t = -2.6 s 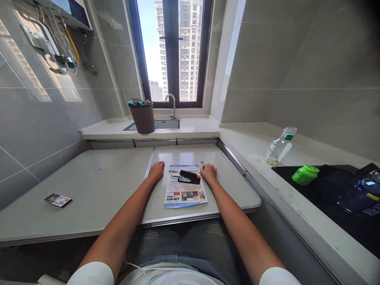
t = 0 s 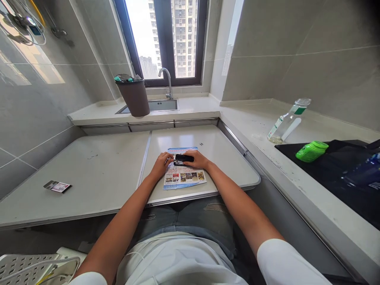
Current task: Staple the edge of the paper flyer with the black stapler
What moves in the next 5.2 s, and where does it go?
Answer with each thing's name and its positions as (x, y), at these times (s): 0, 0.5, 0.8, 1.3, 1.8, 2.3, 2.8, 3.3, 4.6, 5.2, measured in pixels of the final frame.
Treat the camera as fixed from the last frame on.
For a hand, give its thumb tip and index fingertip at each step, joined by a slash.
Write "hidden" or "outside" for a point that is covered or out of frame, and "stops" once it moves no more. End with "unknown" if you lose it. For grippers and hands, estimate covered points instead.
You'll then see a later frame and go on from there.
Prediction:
black stapler: (184, 160) (183, 160) (185, 159) (189, 151) (182, 158) (192, 147) (202, 145) (198, 149) stops
right hand: (182, 163)/(181, 159) (182, 163)/(181, 159) (183, 162)/(181, 158) (188, 154)/(187, 148) (181, 161)/(178, 155) (191, 147)/(191, 142) (204, 146)/(202, 141) (199, 149)/(194, 145) (195, 153)/(187, 152) (201, 153)/(194, 145)

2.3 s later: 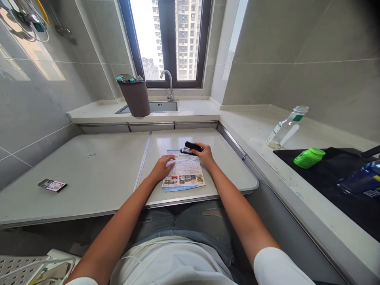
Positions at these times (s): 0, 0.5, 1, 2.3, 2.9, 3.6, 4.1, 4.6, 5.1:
black stapler: (192, 149) (202, 147) (198, 152) (197, 152) (197, 152) (184, 159) (202, 157) (207, 158) (207, 158)
printed paper flyer: (183, 171) (179, 173) (178, 170) (178, 171) (178, 172) (179, 175) (201, 170) (205, 170) (205, 170)
left hand: (174, 163)/(176, 161) (170, 164)/(171, 163) (168, 163)/(168, 161) (169, 165)/(169, 162) (168, 164)/(169, 162) (169, 164)/(173, 163) (168, 163)/(170, 164) stops
right hand: (191, 150)/(191, 145) (204, 149)/(202, 143) (199, 152)/(193, 148) (195, 156)/(187, 154) (201, 155)/(194, 148) (183, 162)/(183, 157) (201, 161)/(201, 157) (213, 147)/(212, 152) (219, 148)/(218, 156)

